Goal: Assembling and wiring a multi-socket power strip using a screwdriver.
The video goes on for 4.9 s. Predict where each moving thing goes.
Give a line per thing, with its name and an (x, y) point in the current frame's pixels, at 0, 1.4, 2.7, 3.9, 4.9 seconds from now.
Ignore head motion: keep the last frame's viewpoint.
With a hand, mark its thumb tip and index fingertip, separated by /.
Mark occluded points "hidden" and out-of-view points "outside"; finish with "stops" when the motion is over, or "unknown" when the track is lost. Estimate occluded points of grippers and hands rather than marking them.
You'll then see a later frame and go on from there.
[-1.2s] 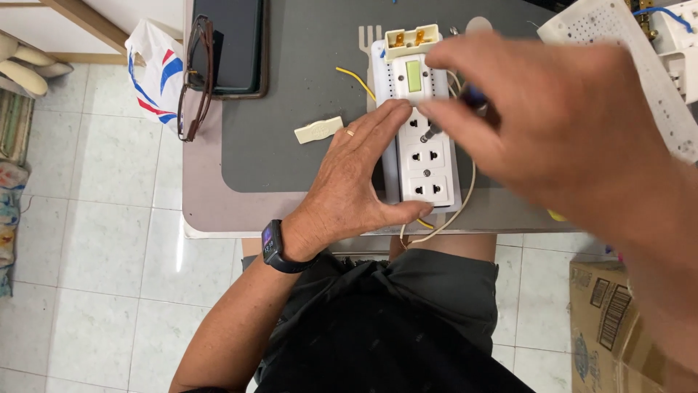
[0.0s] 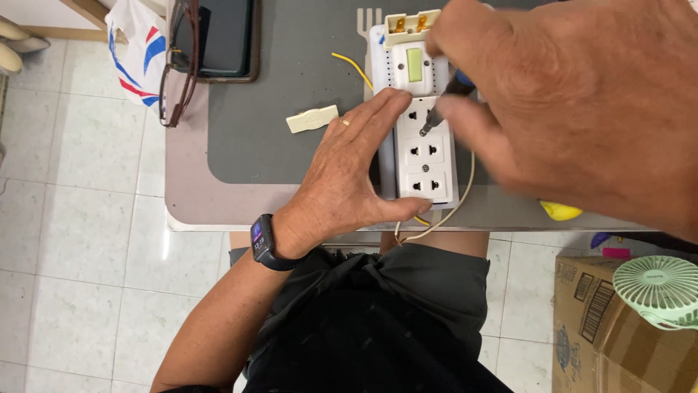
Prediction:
dark precision screwdriver with blue cap: (449, 100) (496, 129) (474, 144) (556, 103) (527, 98)
small cream plastic cover: (312, 119) (312, 119) (312, 119) (316, 109) (422, 19)
left hand: (423, 208)/(403, 97) (418, 206)/(401, 100) (419, 204)/(406, 100) (309, 128)/(316, 112) (429, 33)/(437, 11)
right hand: (438, 105)/(499, 75) (503, 112)/(521, 108) (433, 156)/(558, 131) (572, 143)/(572, 123) (521, 144)/(525, 115)

